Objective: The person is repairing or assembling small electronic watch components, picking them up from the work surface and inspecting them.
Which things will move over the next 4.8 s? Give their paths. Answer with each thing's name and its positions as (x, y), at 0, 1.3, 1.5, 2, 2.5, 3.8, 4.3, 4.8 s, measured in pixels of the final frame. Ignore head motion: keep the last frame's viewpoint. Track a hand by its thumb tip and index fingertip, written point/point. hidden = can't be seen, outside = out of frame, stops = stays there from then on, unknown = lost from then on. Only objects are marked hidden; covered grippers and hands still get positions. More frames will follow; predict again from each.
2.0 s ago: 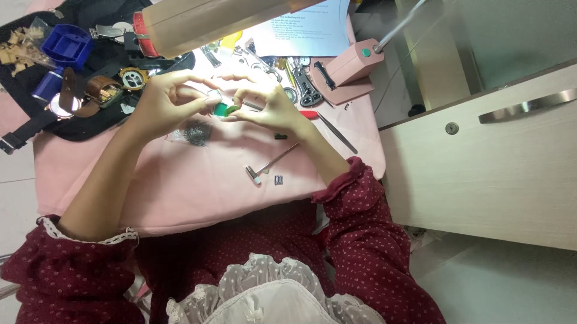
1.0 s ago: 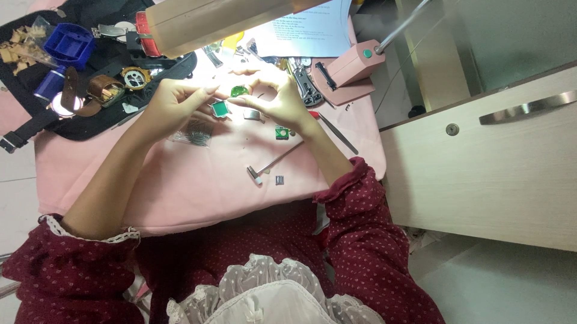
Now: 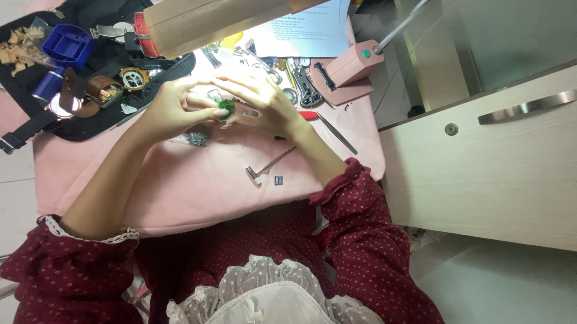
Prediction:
round green watch circuit board: (226, 108) (230, 91) stops
left hand: (221, 119)/(221, 90) (209, 79)/(217, 77) (215, 86)/(230, 97) (218, 87)/(239, 100) (217, 85)/(237, 97) (223, 88)/(240, 108) (229, 91)/(242, 107) (201, 81)/(240, 98)
right hand: (222, 123)/(214, 82) (227, 103)/(233, 83) (226, 104)/(232, 84) (225, 104)/(229, 81) stops

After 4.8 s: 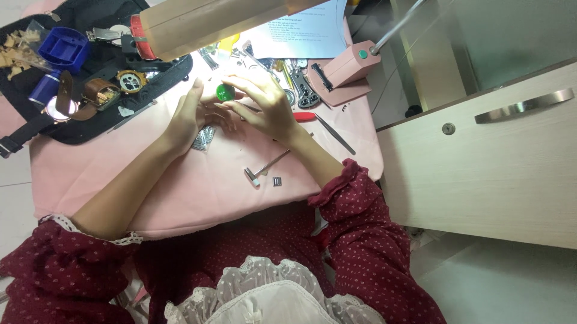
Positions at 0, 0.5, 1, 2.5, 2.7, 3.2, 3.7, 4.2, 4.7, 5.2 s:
round green watch circuit board: (225, 93) (225, 92) (225, 92) (228, 98) (230, 100) (230, 99) (233, 102) (231, 101) (228, 102) (227, 98)
left hand: (198, 83)/(237, 100) (194, 81)/(241, 100) (195, 80)/(240, 99) (230, 102)/(237, 111) (234, 108)/(236, 119) (232, 106)/(237, 121) (230, 100)/(240, 122) (223, 98)/(238, 124) (222, 94)/(237, 121) (220, 91)/(235, 117)
right hand: (225, 103)/(226, 82) (226, 102)/(226, 81) (225, 103)/(226, 81) (237, 97)/(234, 92) (232, 98)/(234, 97) (234, 92)/(232, 94) (235, 94)/(234, 95) (232, 96)/(233, 95) (233, 94)/(233, 94) (235, 85)/(231, 91)

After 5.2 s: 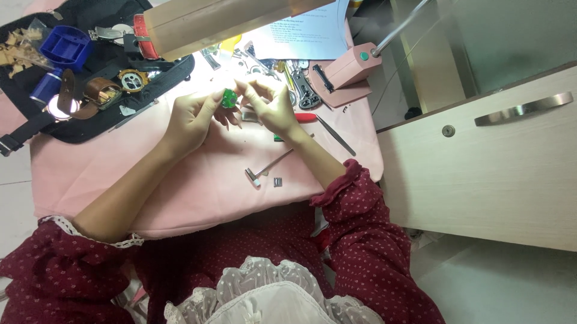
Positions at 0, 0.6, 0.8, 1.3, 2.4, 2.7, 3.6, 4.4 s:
round green watch circuit board: (229, 98) (229, 106) (227, 103) (225, 108) (219, 96) (222, 98) (220, 110) (221, 123)
left hand: (222, 91)/(237, 117) (224, 97)/(221, 121) (219, 93)/(217, 117) (223, 94)/(222, 111) (215, 90)/(215, 99) (216, 92)/(218, 99) (208, 112)/(213, 110) (212, 128)/(216, 120)
right hand: (237, 85)/(233, 91) (232, 97)/(229, 104) (233, 94)/(229, 105) (231, 99)/(228, 110) (227, 102)/(229, 98) (226, 104)/(229, 101) (229, 112)/(228, 108) (233, 130)/(228, 123)

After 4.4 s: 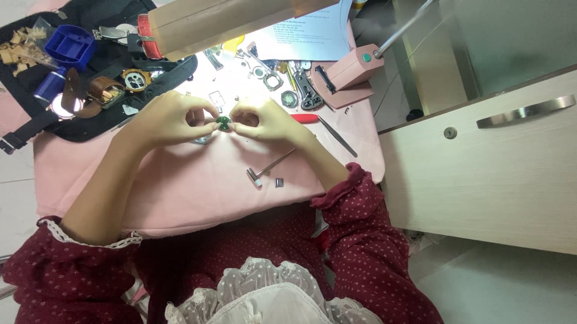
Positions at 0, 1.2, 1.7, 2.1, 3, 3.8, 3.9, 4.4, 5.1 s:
left hand: (214, 128)/(218, 120) (216, 131)/(222, 113) (216, 130)/(223, 118) (220, 131)/(223, 111) (214, 131)/(218, 115) (217, 130)/(217, 114) (217, 129)/(214, 115) (211, 112)/(194, 112) (214, 120)/(212, 108)
right hand: (235, 130)/(231, 124) (233, 125)/(229, 116) (234, 124)/(228, 113) (235, 125)/(231, 110) (232, 126)/(224, 102) (233, 125)/(222, 96) stops

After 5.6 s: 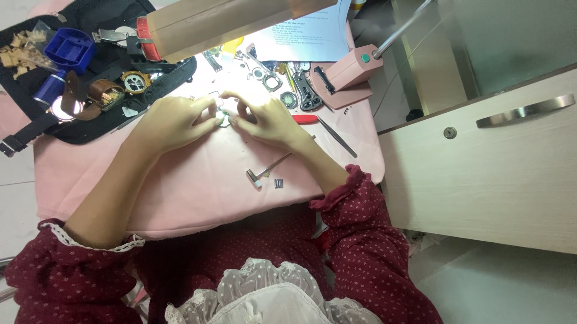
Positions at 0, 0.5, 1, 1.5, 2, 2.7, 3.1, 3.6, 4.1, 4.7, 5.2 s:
metal tweezers: (338, 138) (338, 138) (338, 138) (338, 138) (338, 138) (338, 138) (338, 138) (333, 131) (335, 114) (239, 82) (239, 97)
left hand: (213, 121)/(213, 113) (207, 106)/(202, 105) (186, 83)/(183, 80) (184, 87)/(186, 84) (185, 88)/(187, 85) (185, 84)/(180, 87) (190, 88)/(185, 91) (192, 88)/(190, 84) (191, 88)/(190, 84) (189, 89)/(188, 86) (197, 104)/(200, 98)
right hand: (234, 122)/(221, 97) (263, 91)/(256, 85) (256, 105)/(255, 101) (253, 102)/(250, 101) (259, 84)/(255, 91) (321, 41)/(318, 59) (323, 41)/(320, 56) (330, 127)/(342, 119) (333, 114)/(338, 112) (243, 82)/(244, 81) (227, 100)/(247, 95)

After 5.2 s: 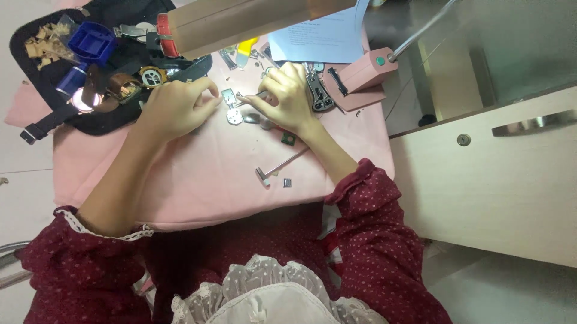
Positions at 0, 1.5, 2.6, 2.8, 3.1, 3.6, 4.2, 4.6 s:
left hand: (211, 101)/(214, 95) (228, 129)/(234, 112) (228, 131)/(224, 119) (226, 133)/(225, 119) (228, 131)/(225, 119) (219, 103)/(226, 97) (230, 93)/(235, 105) (231, 93)/(236, 105)
right hand: (241, 99)/(261, 94) (245, 93)/(257, 90) (251, 96)/(263, 95) (249, 96)/(261, 97) (247, 96)/(261, 100) (249, 93)/(260, 94) (257, 91)/(267, 88) (254, 92)/(265, 90)

